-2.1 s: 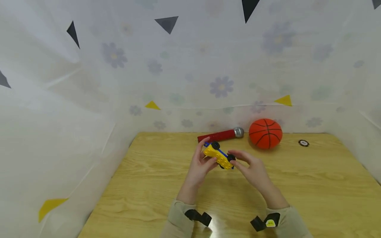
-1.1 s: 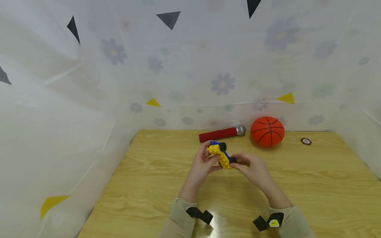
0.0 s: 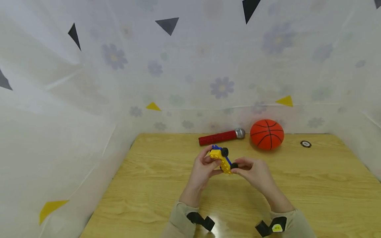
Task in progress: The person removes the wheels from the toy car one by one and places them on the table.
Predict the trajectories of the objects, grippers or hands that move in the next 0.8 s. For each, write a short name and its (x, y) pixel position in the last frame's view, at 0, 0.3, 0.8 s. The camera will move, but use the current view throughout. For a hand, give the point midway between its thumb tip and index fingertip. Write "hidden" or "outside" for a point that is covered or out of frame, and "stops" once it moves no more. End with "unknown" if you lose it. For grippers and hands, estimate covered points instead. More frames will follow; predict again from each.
black toy wheel: (234, 165) (238, 164) (241, 159)
black toy wheel: (224, 151) (220, 149) (218, 146)
right hand: (234, 167) (237, 166) (240, 159)

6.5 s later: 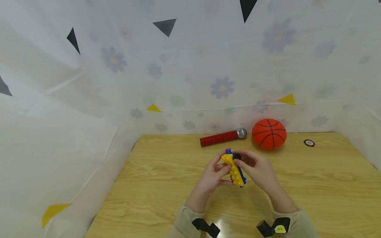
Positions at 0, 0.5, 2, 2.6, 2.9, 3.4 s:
right hand: (236, 157) (235, 160) (241, 166) stops

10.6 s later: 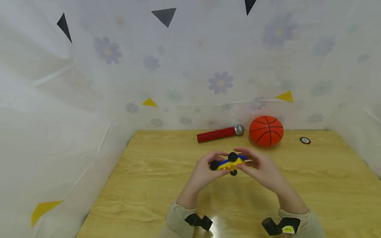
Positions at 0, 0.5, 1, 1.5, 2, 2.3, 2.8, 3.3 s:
yellow and blue toy car: (230, 163) (227, 161) (225, 159) (223, 158) stops
left hand: (231, 162) (227, 158) (223, 155) (222, 153) stops
right hand: (237, 158) (237, 160) (233, 159) (230, 158) (230, 156) stops

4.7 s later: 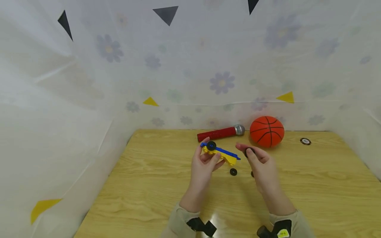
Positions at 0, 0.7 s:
black toy wheel: (249, 153) (272, 145)
right hand: (244, 146) (271, 140)

